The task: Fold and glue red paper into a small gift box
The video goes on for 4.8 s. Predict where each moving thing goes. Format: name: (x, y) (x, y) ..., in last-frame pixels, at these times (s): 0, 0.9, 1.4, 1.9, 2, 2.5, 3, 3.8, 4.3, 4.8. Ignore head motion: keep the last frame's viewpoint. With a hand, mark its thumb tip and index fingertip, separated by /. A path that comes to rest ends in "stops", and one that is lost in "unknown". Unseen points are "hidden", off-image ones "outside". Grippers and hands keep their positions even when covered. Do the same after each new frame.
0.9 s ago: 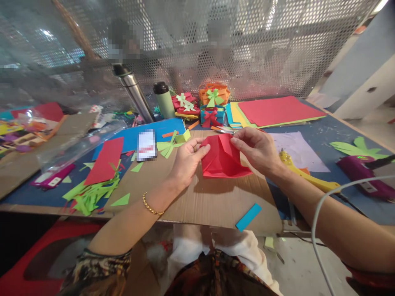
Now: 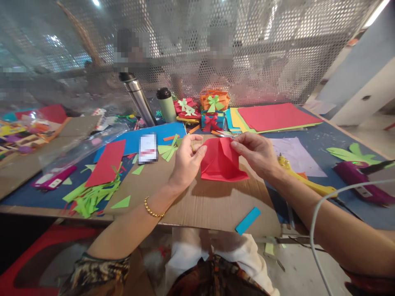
red folded paper box: (221, 161) (219, 164) (220, 163) (221, 165) (219, 165) (220, 165) (217, 165) (220, 167) (215, 182) (218, 193)
left hand: (207, 147)/(202, 142) (209, 150)/(208, 147) (209, 149)/(207, 147) (209, 150)/(208, 148) (209, 150)/(208, 148) (208, 150)/(208, 148) (207, 149)/(207, 148) (209, 150)/(209, 149) (213, 160)/(215, 159) (221, 159)/(219, 164)
right hand: (227, 144)/(234, 148) (228, 144)/(233, 151) (227, 141)/(232, 149) (227, 144)/(237, 152) (227, 145)/(236, 152) (229, 145)/(236, 152) (228, 146)/(231, 154) (228, 148)/(233, 157) (228, 143)/(230, 159) (220, 163)/(229, 172)

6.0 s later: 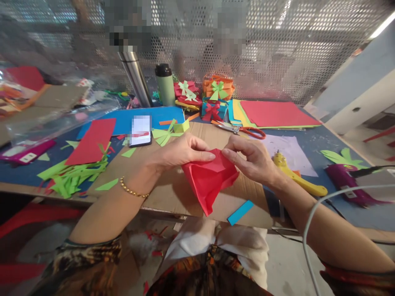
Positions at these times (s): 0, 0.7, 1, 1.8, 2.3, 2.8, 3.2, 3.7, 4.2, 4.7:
red folded paper box: (210, 177) (212, 174) (212, 171) (207, 164) (213, 171) (211, 170) (210, 172) (207, 171) (208, 164) (208, 165)
left hand: (219, 160)/(210, 166) (216, 154)/(206, 166) (218, 153)/(204, 163) (215, 146)/(206, 154) (222, 158)/(210, 164) (222, 159)/(216, 155) (219, 157)/(216, 155) (215, 154)/(220, 155) (215, 148)/(224, 143) (214, 148)/(226, 146)
right hand: (220, 149)/(226, 161) (222, 145)/(219, 151) (224, 139)/(221, 150) (221, 152)/(214, 147) (224, 145)/(218, 148) (224, 148)/(222, 142) (226, 149)/(226, 150) (230, 149)/(224, 155) (227, 148)/(222, 151) (228, 150)/(219, 151)

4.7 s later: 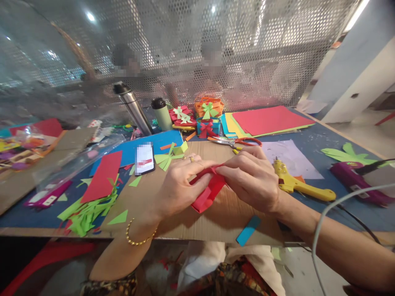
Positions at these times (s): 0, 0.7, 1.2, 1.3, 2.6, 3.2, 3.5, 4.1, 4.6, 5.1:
left hand: (210, 170)/(222, 167) (212, 173)/(219, 178) (211, 172)/(220, 173) (211, 173)/(219, 176) (209, 175)/(216, 177) (205, 174)/(215, 163) (208, 173)/(212, 154) (214, 180)/(216, 170) (213, 177)/(216, 181) (211, 170)/(218, 172)
right hand: (223, 171)/(215, 173) (223, 175)/(215, 177) (223, 172)/(215, 175) (222, 170)/(215, 174) (215, 174)/(216, 175) (223, 168)/(218, 171) (219, 168)/(215, 167) (225, 170)/(213, 176) (224, 171)/(217, 177) (222, 171)/(217, 175)

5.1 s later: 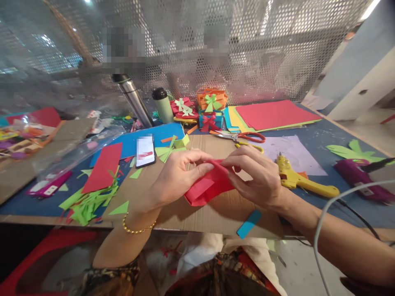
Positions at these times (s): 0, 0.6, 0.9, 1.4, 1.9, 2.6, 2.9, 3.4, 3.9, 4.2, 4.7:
red folded paper box: (209, 183) (207, 183) (208, 182) (207, 185) (208, 189) (210, 192) (210, 185) (210, 185) (210, 185) (211, 187) (208, 192)
left hand: (214, 163)/(220, 165) (214, 163)/(217, 165) (215, 162)/(220, 165) (215, 166)/(219, 168) (210, 163)/(212, 171) (217, 165)/(212, 171) (214, 159)/(213, 166) (213, 161)/(217, 165) (214, 161)/(217, 166) (214, 163)/(219, 169) (218, 166)/(215, 175)
right hand: (225, 165)/(219, 169) (230, 163)/(217, 170) (216, 169)/(216, 160) (219, 163)/(222, 170) (229, 151)/(224, 170) (218, 157)/(233, 176) (221, 160)/(222, 160) (220, 161)/(224, 167) (220, 158)/(223, 165) (220, 157)/(225, 158) (219, 161)/(225, 172)

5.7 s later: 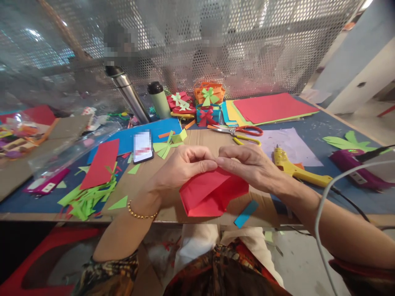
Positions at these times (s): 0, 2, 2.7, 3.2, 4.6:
red folded paper box: (212, 191) (201, 153) (202, 157) stops
yellow hot glue gun: (293, 169) hidden (288, 140) (271, 125) hidden
left hand: (227, 165)/(212, 171) (203, 140)/(200, 141) (207, 143)/(202, 145) (203, 141)/(206, 146) (204, 144)/(211, 143)

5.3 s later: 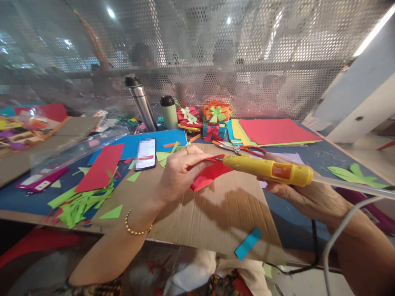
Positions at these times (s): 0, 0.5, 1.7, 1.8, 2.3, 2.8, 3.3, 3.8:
red folded paper box: (209, 172) (209, 172) (207, 175) (205, 173) (204, 160) (209, 160) (215, 177) (210, 192)
yellow hot glue gun: (273, 170) (273, 170) (281, 161) (287, 159) (291, 151) (289, 180) (304, 188) (304, 188)
left hand: (210, 160)/(217, 160) (210, 160)/(217, 159) (211, 155)/(212, 152) (208, 152)/(208, 148) (200, 145)/(197, 140) (204, 148)/(202, 143) (213, 156)/(210, 153) (221, 168)/(211, 169)
right hand: (263, 188)/(252, 177) (263, 185)/(252, 174) (267, 172)/(253, 169) (272, 166)/(260, 163) (282, 159)/(286, 162) (289, 175)/(284, 168) (228, 158)/(240, 167) (226, 181)/(235, 188)

